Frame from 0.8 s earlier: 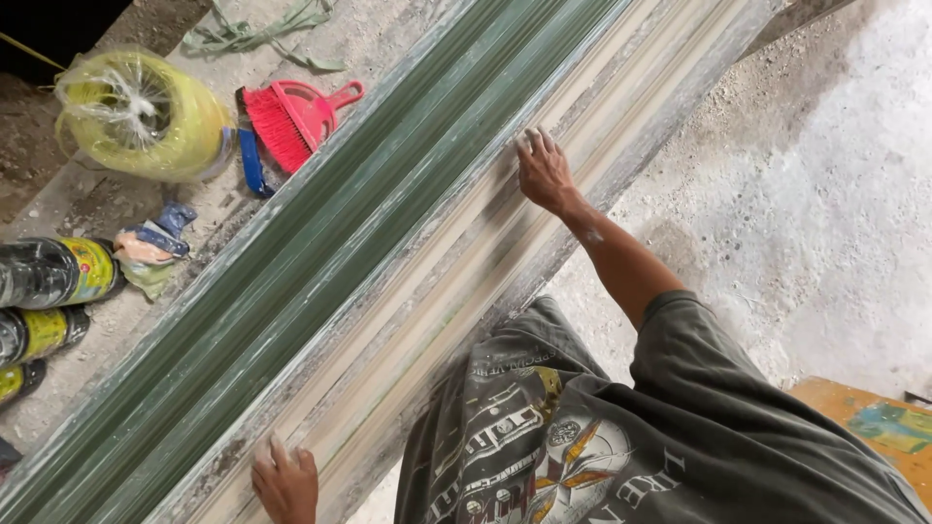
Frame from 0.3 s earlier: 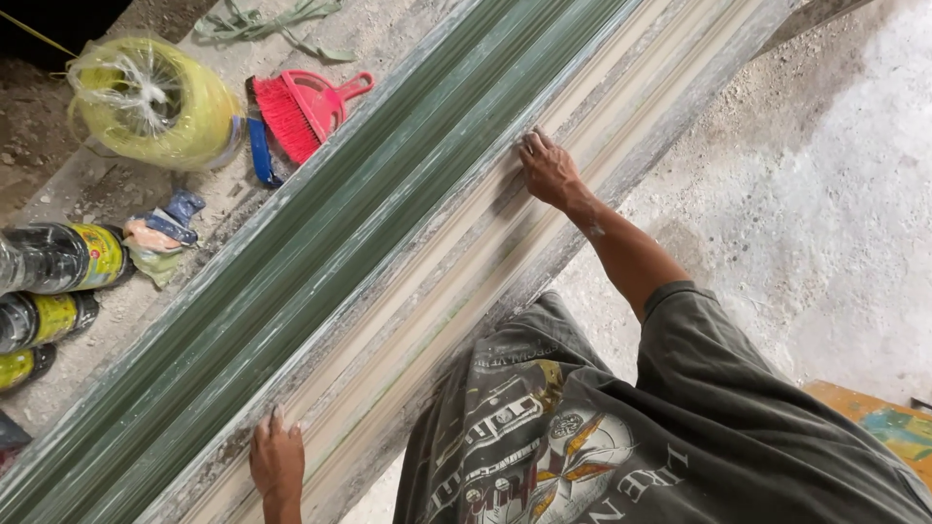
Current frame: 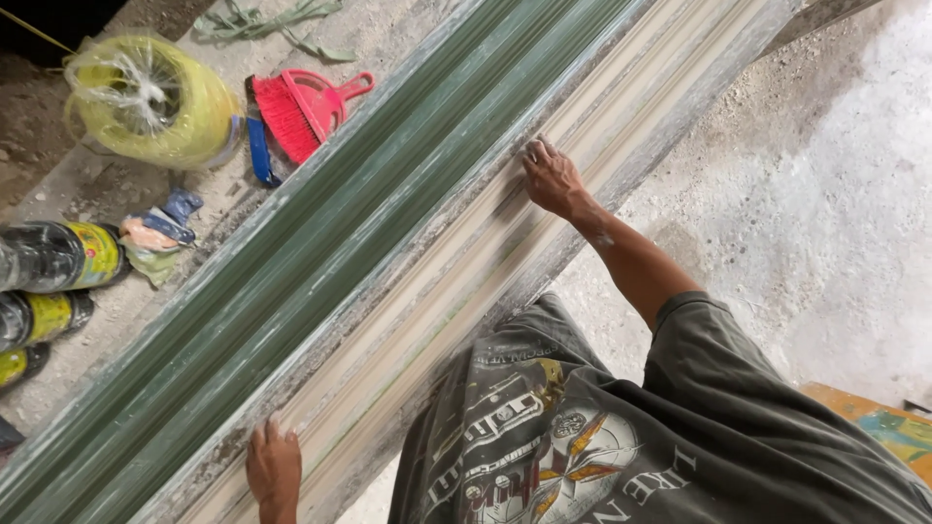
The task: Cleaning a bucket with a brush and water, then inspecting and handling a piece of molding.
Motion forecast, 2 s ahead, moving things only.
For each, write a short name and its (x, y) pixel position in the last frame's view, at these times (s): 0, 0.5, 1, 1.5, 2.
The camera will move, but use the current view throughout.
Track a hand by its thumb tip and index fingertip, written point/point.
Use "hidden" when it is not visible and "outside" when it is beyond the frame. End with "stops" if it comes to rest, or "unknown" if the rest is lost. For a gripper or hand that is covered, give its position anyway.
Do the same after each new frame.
long cream plaster molding: (444, 294) (436, 304) (440, 290) (448, 283) (451, 316)
left hand: (292, 434)/(274, 416) (294, 470)/(279, 457) (290, 475)/(275, 463) (285, 471)/(260, 461) (303, 485)/(272, 468)
right hand: (525, 167)/(521, 153) (573, 138)/(586, 134) (585, 133)/(596, 117) (560, 128)/(576, 112) (592, 142)/(614, 130)

